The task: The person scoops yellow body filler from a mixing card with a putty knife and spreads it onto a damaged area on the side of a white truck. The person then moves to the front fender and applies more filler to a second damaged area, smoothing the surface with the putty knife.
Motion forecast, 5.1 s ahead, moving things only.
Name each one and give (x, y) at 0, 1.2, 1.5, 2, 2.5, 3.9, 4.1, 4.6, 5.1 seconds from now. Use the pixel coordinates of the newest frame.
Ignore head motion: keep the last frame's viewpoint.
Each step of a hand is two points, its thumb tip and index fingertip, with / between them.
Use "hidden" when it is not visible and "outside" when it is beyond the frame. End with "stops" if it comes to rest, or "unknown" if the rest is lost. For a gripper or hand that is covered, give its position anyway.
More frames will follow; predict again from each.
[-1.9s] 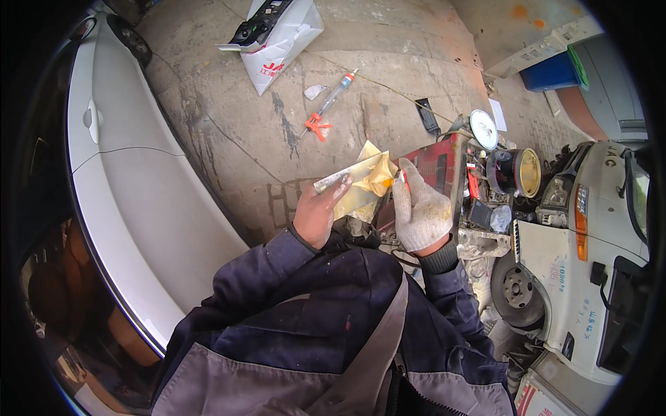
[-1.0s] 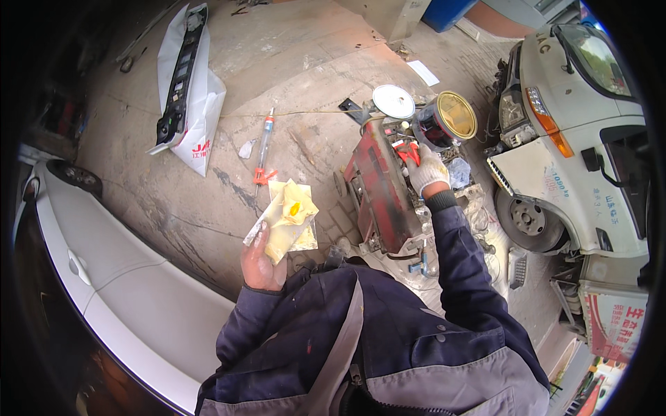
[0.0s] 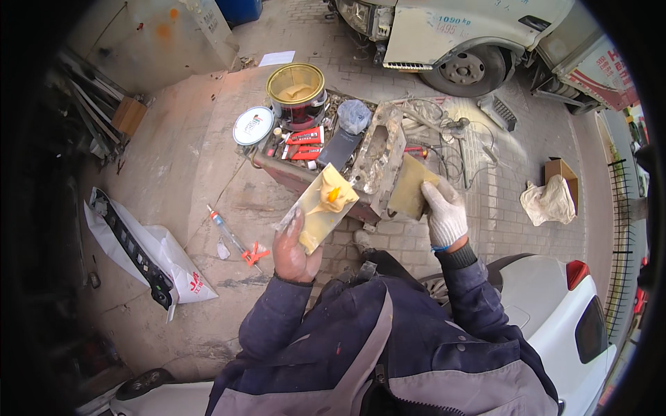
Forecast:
mixing card with yellow filler: (322, 206) (469, 174) (488, 187) (482, 181) (485, 162) (487, 175) (487, 161) (515, 185) (497, 157)
flat rectangular putty knife: (413, 187) (483, 214) (549, 183) (521, 190) (503, 199) (549, 185) (519, 187) (531, 197) (498, 199)
left hand: (293, 214)/(305, 201) (460, 189)/(445, 165) (466, 174)/(471, 167) (462, 164)/(476, 165) (466, 178)/(465, 147) (469, 161)/(474, 159) (474, 181)/(469, 147) (506, 195)/(503, 177) (483, 152)/(478, 142)
right hand: (428, 183)/(418, 174) (488, 226)/(482, 211) (552, 200)/(551, 178) (526, 215)/(529, 190) (505, 222)/(505, 200) (545, 204)/(553, 186) (509, 217)/(515, 198) (542, 198)/(534, 185) (504, 215)/(503, 197)

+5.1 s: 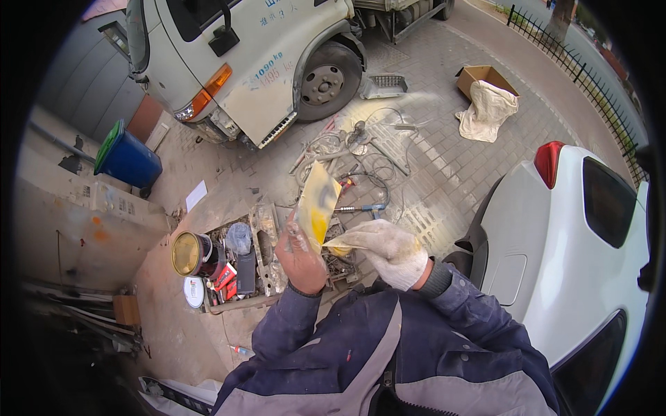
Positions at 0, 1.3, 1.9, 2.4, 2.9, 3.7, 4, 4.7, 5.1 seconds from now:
mixing card with yellow filler: (317, 204) (335, 206) (339, 209) (317, 201) (331, 204) (334, 209) (317, 198) (353, 218) (344, 215)
flat rectangular putty knife: (341, 243) (357, 196) (370, 186) (334, 234) (342, 238) (358, 198) (358, 214) (405, 171) (385, 187)
left hand: (289, 226)/(296, 206) (313, 228)/(317, 211) (300, 219)/(321, 202) (314, 225)/(294, 206) (311, 224)/(311, 205) (302, 219)/(322, 203) (304, 220)/(307, 208) (334, 232)/(320, 215) (313, 229)/(323, 215)
right hand: (364, 247)/(345, 237) (378, 213)/(360, 193) (379, 202)/(373, 178) (356, 247)/(334, 232) (366, 247)/(340, 233) (374, 225)/(356, 203) (377, 228)/(357, 211) (414, 191)/(403, 171) (401, 213)/(389, 189)

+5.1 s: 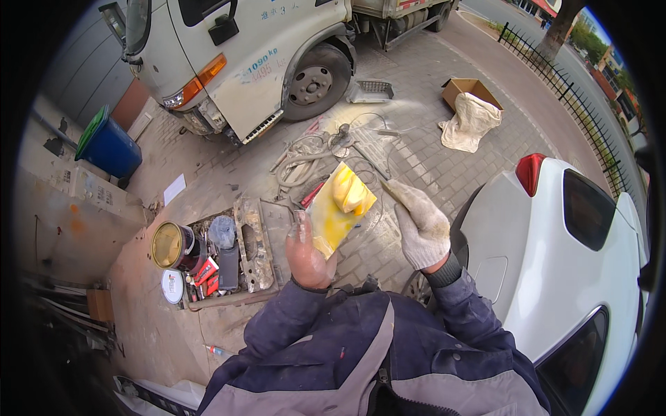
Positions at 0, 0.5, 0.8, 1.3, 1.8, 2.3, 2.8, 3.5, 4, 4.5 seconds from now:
mixing card with yellow filler: (338, 209) (316, 199) (345, 213) (333, 215) (330, 209) (339, 204) (340, 219) (313, 199) (317, 198) (326, 208)
flat rectangular putty knife: (383, 182) (355, 222) (362, 205) (402, 177) (363, 193) (353, 204) (394, 177) (338, 240) (342, 240) (367, 198)
left hand: (308, 221)/(316, 208) (301, 223)/(302, 211) (338, 243)/(335, 217) (313, 228)/(304, 212) (319, 227)/(307, 205) (324, 232)/(323, 210) (304, 224)/(317, 212) (304, 226)/(290, 207) (306, 222)/(290, 204) (291, 213)/(309, 199)
right hand: (397, 208)/(388, 185) (375, 237)/(359, 221) (379, 218)/(369, 199) (412, 197)/(405, 175) (377, 220)/(365, 200) (374, 221)/(361, 203) (404, 193)/(395, 174) (358, 244)/(343, 228) (367, 247)/(345, 228) (377, 216)/(365, 190)

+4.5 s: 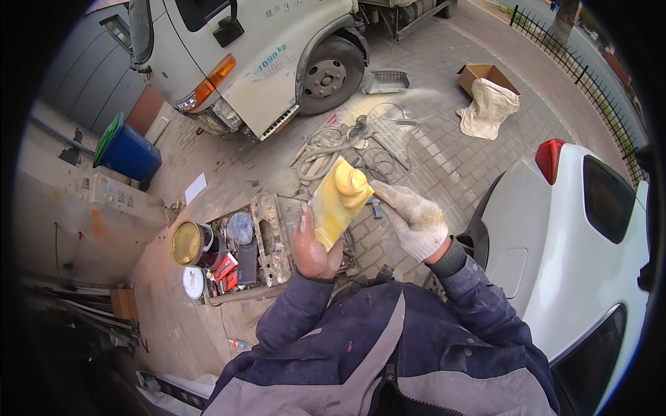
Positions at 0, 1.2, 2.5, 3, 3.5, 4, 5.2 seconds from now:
mixing card with yellow filler: (337, 202) (343, 209) (318, 187) (336, 204) (314, 189) (320, 190) (342, 211)
flat rectangular putty knife: (377, 190) (407, 166) (349, 232) (374, 206) (356, 216) (346, 232) (387, 177)
left hand: (302, 207)/(321, 194) (331, 225)/(312, 206) (307, 215)/(296, 199) (299, 212)/(320, 199) (305, 217)/(278, 201) (310, 216)/(296, 199) (310, 219)/(330, 206)
right hand: (388, 208)/(374, 182) (421, 182)/(408, 164) (373, 232)/(351, 218) (382, 217)/(368, 194) (376, 228)/(355, 212) (373, 235)/(351, 218) (401, 193)/(390, 175)

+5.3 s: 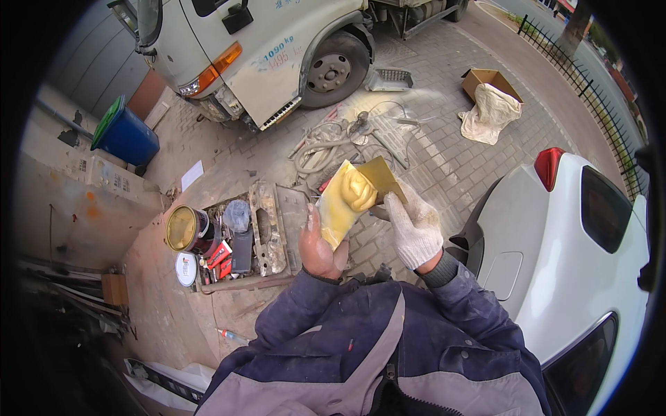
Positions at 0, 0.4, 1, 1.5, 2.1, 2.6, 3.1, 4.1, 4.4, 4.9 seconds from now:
mixing card with yellow filler: (342, 203) (334, 196) (338, 192) (330, 193) (333, 191) (344, 189) (338, 202) (340, 196) (334, 184) (329, 204)
flat rectangular putty knife: (381, 180) (387, 178) (370, 175) (397, 164) (350, 187) (357, 190) (396, 156) (379, 182) (340, 212) (372, 161)
left hand: (308, 209)/(330, 196) (299, 203)/(322, 191) (315, 211)/(318, 195) (298, 212)/(298, 197) (319, 208)/(306, 188) (333, 217)/(330, 197) (297, 209)/(319, 194) (320, 224)/(324, 201) (315, 210)/(320, 191) (305, 218)/(302, 200)
right hand: (390, 197)/(382, 179) (403, 195)/(397, 175) (394, 196)/(381, 172) (405, 179)/(399, 155) (364, 214)/(350, 195) (377, 202)/(366, 184) (407, 170)/(397, 153) (393, 178)/(383, 171) (360, 223)/(346, 207) (388, 180)/(378, 160)

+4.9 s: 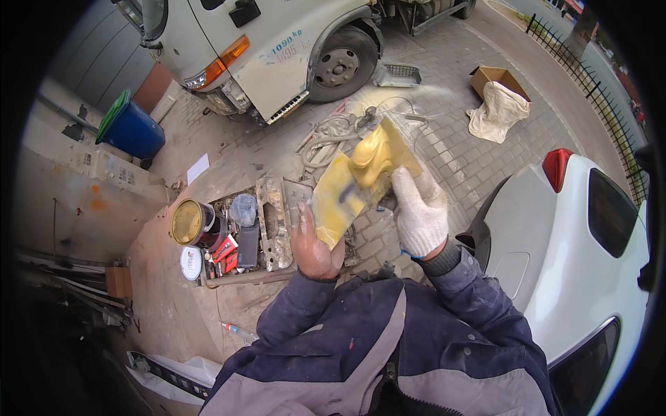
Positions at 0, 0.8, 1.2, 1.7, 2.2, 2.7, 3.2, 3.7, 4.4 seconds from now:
mixing card with yellow filler: (338, 200) (330, 185) (321, 185) (333, 195) (332, 191) (315, 190) (335, 196) (342, 190) (345, 200)
flat rectangular putty knife: (384, 157) (367, 176) (372, 191) (378, 173) (377, 178) (367, 196) (379, 180) (380, 174) (392, 156)
left hand: (314, 213)/(311, 195) (314, 206)/(307, 188) (312, 211)/(288, 198) (307, 213)/(309, 196) (311, 218)/(313, 200) (302, 216)/(290, 194) (298, 204)/(321, 193) (324, 210)/(326, 193) (308, 208)/(327, 195)
right hand: (400, 177)/(390, 156) (382, 202)/(367, 182) (398, 197)/(387, 177) (387, 193)/(374, 171) (391, 193)/(381, 174) (394, 207)/(376, 188) (392, 196)/(379, 171) (389, 198)/(374, 177) (408, 169)/(396, 154)

